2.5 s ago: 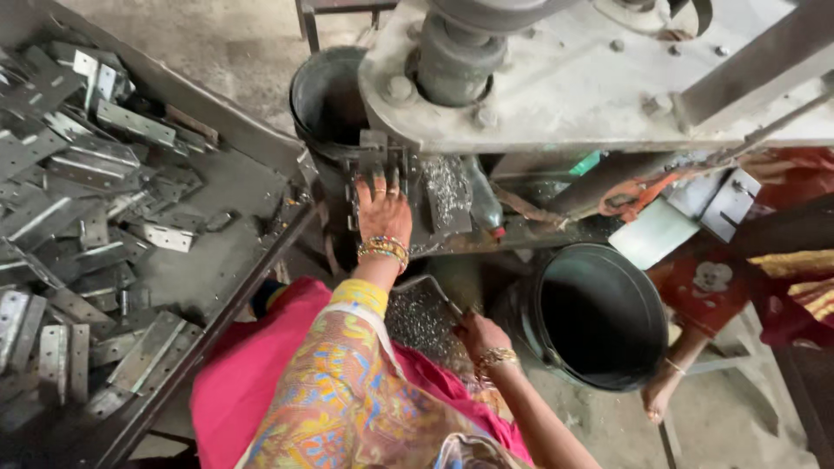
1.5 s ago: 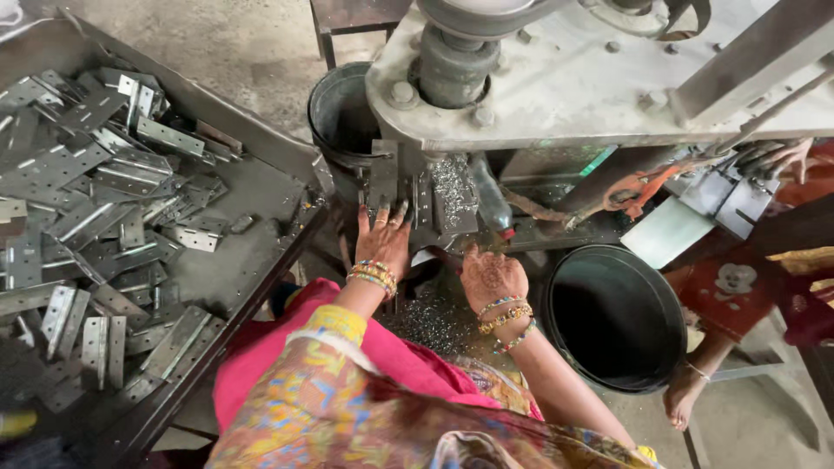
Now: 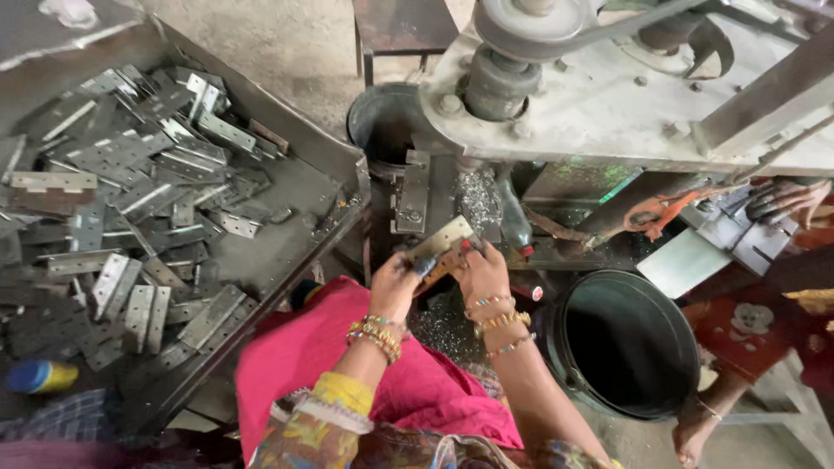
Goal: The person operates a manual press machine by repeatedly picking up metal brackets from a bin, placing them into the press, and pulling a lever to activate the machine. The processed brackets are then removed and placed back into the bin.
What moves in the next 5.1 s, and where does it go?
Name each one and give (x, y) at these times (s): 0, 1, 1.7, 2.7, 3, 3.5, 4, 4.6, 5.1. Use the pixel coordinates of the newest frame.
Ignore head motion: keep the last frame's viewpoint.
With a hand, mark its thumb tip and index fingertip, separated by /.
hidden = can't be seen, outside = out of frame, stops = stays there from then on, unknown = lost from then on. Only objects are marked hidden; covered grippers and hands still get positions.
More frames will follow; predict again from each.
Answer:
bent metal press lever: hidden (463, 303) (464, 307) (472, 278) (478, 279) (470, 279) (471, 281) (464, 308) (470, 309)
steel hinge bracket with holes: (440, 246) (431, 200) (430, 185) (440, 183) (440, 183) (440, 183) (440, 183) hidden hidden
steel hinge bracket with holes: (236, 224) (236, 224) (236, 224) (237, 224) (243, 243) (265, 258) (416, 221) (430, 203) (435, 201)
left hand: (422, 264)/(414, 249) (428, 230)/(423, 219) (429, 217)/(424, 205) (265, 236)/(262, 226) (292, 266)/(279, 242) (246, 263)/(236, 247) (423, 247)/(421, 235) (433, 237)/(430, 218) (432, 242)/(429, 230)
right hand: (466, 246)/(460, 233) (478, 338)/(492, 331) (470, 335)/(480, 330) (497, 284)/(509, 279) (501, 280)/(513, 278) (489, 291)/(499, 287) (487, 299)/(496, 286) (481, 338)/(494, 326) (482, 348)/(492, 336)

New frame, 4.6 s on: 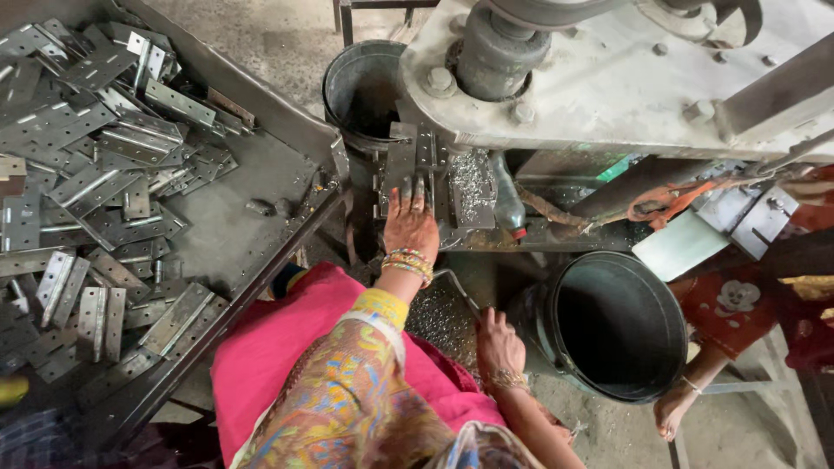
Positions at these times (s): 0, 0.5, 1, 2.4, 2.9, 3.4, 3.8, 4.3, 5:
steel hinge bracket with holes: (425, 182) (430, 180) (422, 166) (424, 164) (427, 160) (425, 170) (443, 193) (427, 200) (430, 187)
left hand: (428, 216)/(424, 194) (427, 221)/(423, 207) (426, 197)/(421, 187) (430, 204)/(425, 185) (429, 184)/(426, 168) (430, 207)/(426, 184) (454, 218)/(456, 198) (435, 230)/(424, 226) (431, 223)/(428, 208)
right hand: (478, 321)/(491, 308) (477, 328)/(488, 316) (482, 326)/(494, 316) (489, 309)/(494, 304) (481, 319)/(494, 311) (484, 321)/(494, 306) (486, 297)/(491, 286) (489, 298)/(494, 295) (468, 325)/(478, 316)

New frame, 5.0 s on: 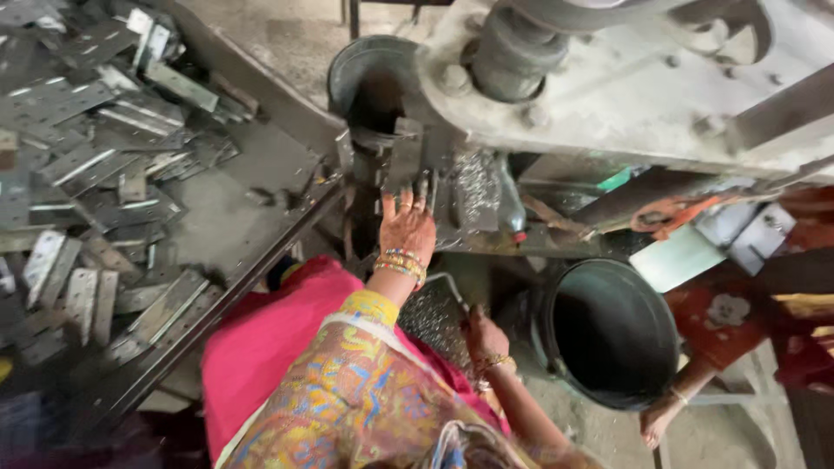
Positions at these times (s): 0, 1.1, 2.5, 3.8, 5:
bent metal press lever: (456, 290) (458, 291) (466, 271) (458, 291) (456, 299)
steel hinge bracket with holes: (427, 182) (430, 159) (437, 147) (437, 147) hidden
steel hinge bracket with holes: (175, 309) (175, 309) (383, 204) (426, 192) (429, 179)
left hand: (426, 218)/(423, 203) (433, 194)/(426, 175) (369, 201)/(369, 185) (425, 221)/(422, 209) (428, 214)/(428, 196)
right hand: (458, 321)/(468, 313) (467, 316)/(479, 307) (481, 300)/(492, 288) (472, 327)/(484, 315) (462, 333)/(474, 323)

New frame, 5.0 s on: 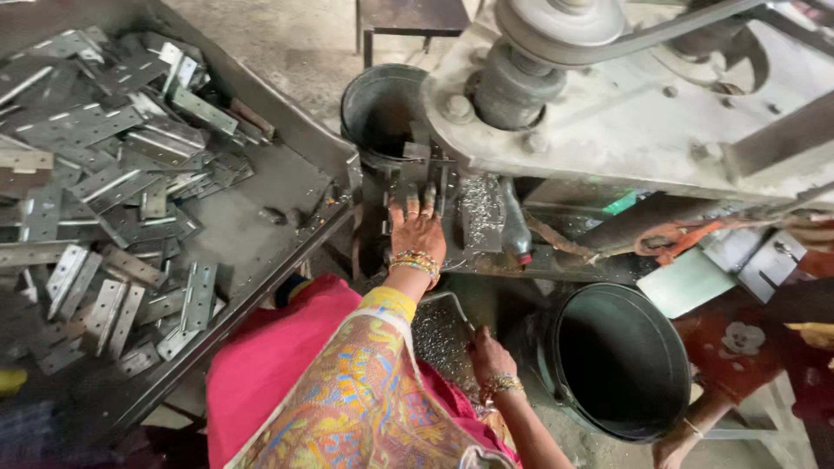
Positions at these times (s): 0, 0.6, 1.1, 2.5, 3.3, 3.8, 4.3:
bent metal press lever: (461, 310) (457, 296) (472, 293) (465, 294) (469, 295) (471, 293) (466, 284)
steel hinge bracket with holes: (437, 190) (437, 174) (456, 205) (436, 203) (445, 174) (433, 172) (433, 172)
steel hinge bracket with holes: (199, 296) (199, 296) (199, 296) (199, 296) (199, 296) (199, 296) (184, 244)
left hand: (435, 225)/(435, 207) (431, 206)/(428, 190) (462, 225)/(458, 220) (437, 220)/(431, 205) (441, 208)/(438, 188) (386, 235)/(381, 209) (211, 240)/(207, 244)
right hand: (467, 344)/(480, 334) (470, 335)/(480, 321) (485, 303)/(487, 299) (486, 324)/(491, 318) (484, 328)/(494, 321) (488, 329)/(497, 323) (479, 320)/(492, 302)

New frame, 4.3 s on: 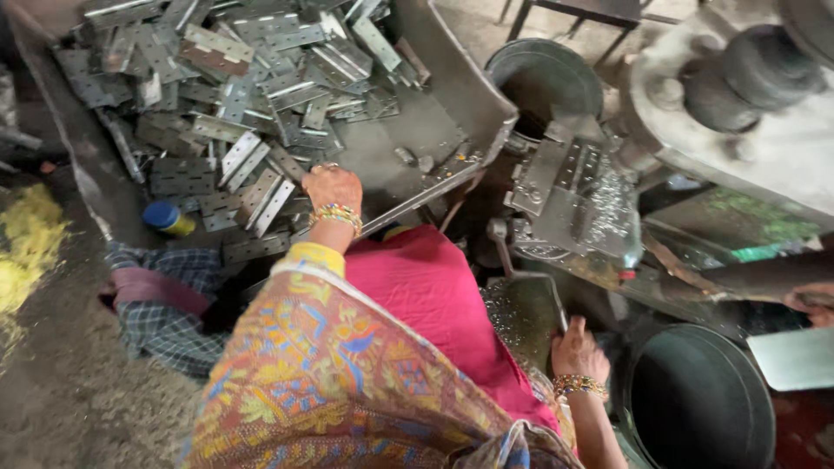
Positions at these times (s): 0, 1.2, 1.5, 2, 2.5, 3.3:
bent metal press lever: (555, 297) (570, 287) (548, 307) (552, 308) (544, 309) (541, 311)
steel hinge bracket with holes: (331, 176) (568, 207) (572, 190) (577, 195) (571, 198) (574, 184)
left hand: (343, 180)/(337, 183) (550, 242)/(546, 227) (560, 219)/(555, 204) (553, 221)/(555, 203) (547, 231)/(551, 212) (548, 223)/(551, 204)
right hand: (557, 336)/(576, 324) (587, 316)/(596, 302) (552, 341)/(571, 336) (548, 339)/(562, 338) (547, 338)/(558, 338) (538, 341)/(552, 343)

